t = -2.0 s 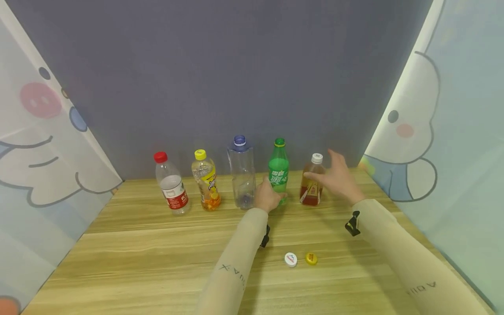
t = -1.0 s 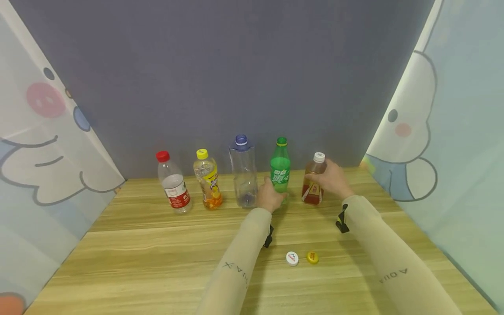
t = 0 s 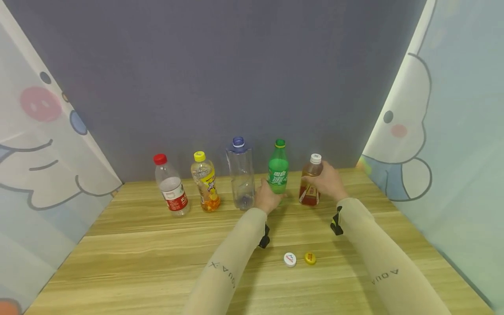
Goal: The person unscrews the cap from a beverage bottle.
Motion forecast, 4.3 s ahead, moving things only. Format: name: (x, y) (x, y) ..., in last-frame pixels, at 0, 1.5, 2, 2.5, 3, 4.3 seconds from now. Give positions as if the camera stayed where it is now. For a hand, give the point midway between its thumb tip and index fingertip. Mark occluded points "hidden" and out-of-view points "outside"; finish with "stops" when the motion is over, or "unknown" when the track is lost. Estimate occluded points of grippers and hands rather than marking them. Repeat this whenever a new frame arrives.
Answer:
amber tea bottle with red and gold label: (311, 184) (309, 189) (305, 196) (297, 200) (285, 203) (266, 201)
white tea bottle cap: (316, 158) (314, 164) (310, 170) (301, 174) (293, 175) (283, 170)
left hand: (276, 189) (279, 214) (278, 213) (276, 211) (271, 206) (261, 199)
right hand: (313, 171) (310, 179) (303, 186) (292, 189) (282, 189) (266, 188)

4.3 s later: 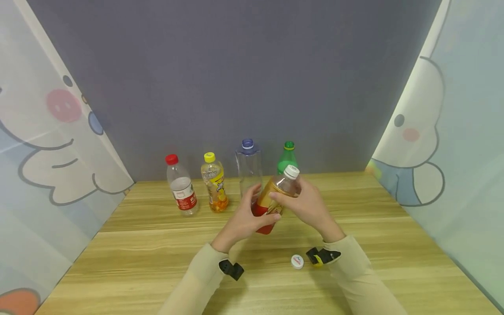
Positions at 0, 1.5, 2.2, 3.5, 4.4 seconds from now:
amber tea bottle with red and gold label: (274, 201) (268, 200) (270, 205) (266, 207) (263, 206)
white tea bottle cap: (291, 171) (288, 174) (293, 185) (291, 193) (288, 197)
left hand: (269, 200) (266, 204) (269, 210) (264, 212) (261, 214)
right hand: (274, 189) (293, 176) (296, 182) (290, 194) (286, 198)

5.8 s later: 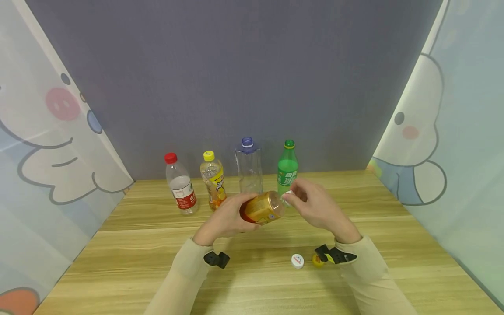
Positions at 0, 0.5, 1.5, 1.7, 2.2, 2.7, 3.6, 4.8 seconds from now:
right hand: (287, 201) (285, 200) (288, 180) (290, 184) (287, 196) (288, 199) (289, 194) (284, 196)

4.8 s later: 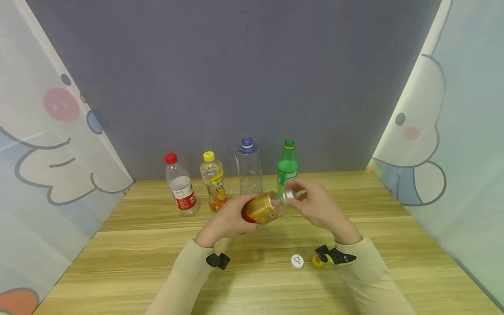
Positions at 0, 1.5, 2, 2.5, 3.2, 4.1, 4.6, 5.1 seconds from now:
amber tea bottle with red and gold label: (263, 208) (263, 209) (263, 209) (263, 208) (263, 209) (259, 206) (257, 202) (257, 200)
white tea bottle cap: (289, 196) (289, 195) (290, 197) (289, 198) (289, 196) (296, 192) (296, 202) (297, 221)
left hand: (260, 215) (260, 215) (261, 215) (260, 215) (260, 215) (257, 210) (255, 206) (255, 204)
right hand: (284, 196) (286, 195) (290, 192) (287, 196) (288, 198) (295, 194) (295, 206) (297, 227)

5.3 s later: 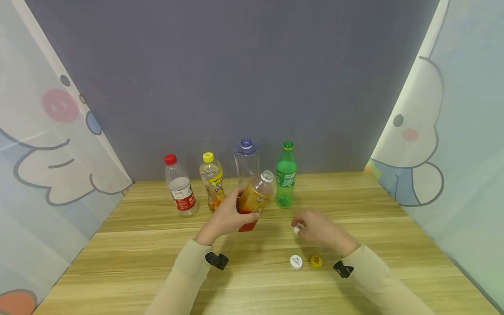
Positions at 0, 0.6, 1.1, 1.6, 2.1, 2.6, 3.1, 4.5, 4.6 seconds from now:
amber tea bottle with red and gold label: (256, 200) (258, 201) (264, 201) (267, 204) (272, 207) (274, 209) (281, 210) (305, 200) (307, 199)
white tea bottle cap: (298, 228) (302, 244) stops
left hand: (254, 205) (258, 205) (264, 204) (268, 208) (274, 212) (276, 213) (261, 204) (206, 171) (206, 173)
right hand: (298, 235) (299, 253) (300, 257) (292, 224) (278, 200) (274, 200) (282, 200) (309, 190) (311, 188)

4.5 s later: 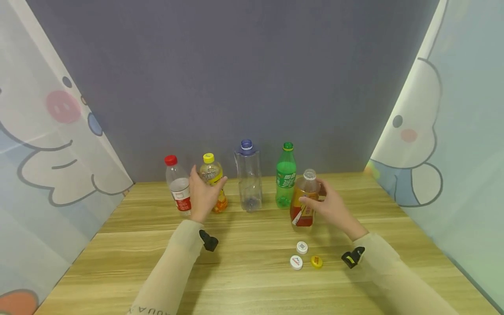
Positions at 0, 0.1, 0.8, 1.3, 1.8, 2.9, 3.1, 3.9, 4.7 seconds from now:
amber tea bottle with red and gold label: (305, 200) (307, 199) (312, 186) stops
yellow-capped bottle with yellow label: (213, 184) (213, 184) (214, 184) (214, 183) (213, 183) (217, 186) (220, 187) (234, 189) (248, 196)
left hand: (207, 172) (207, 173) (210, 177) (210, 181) (210, 182) (212, 187) (215, 188) (231, 193) (243, 201)
right hand: (309, 190) (310, 189) (316, 175) (318, 174) (318, 176) (331, 175) (332, 172) (306, 171) (292, 179)

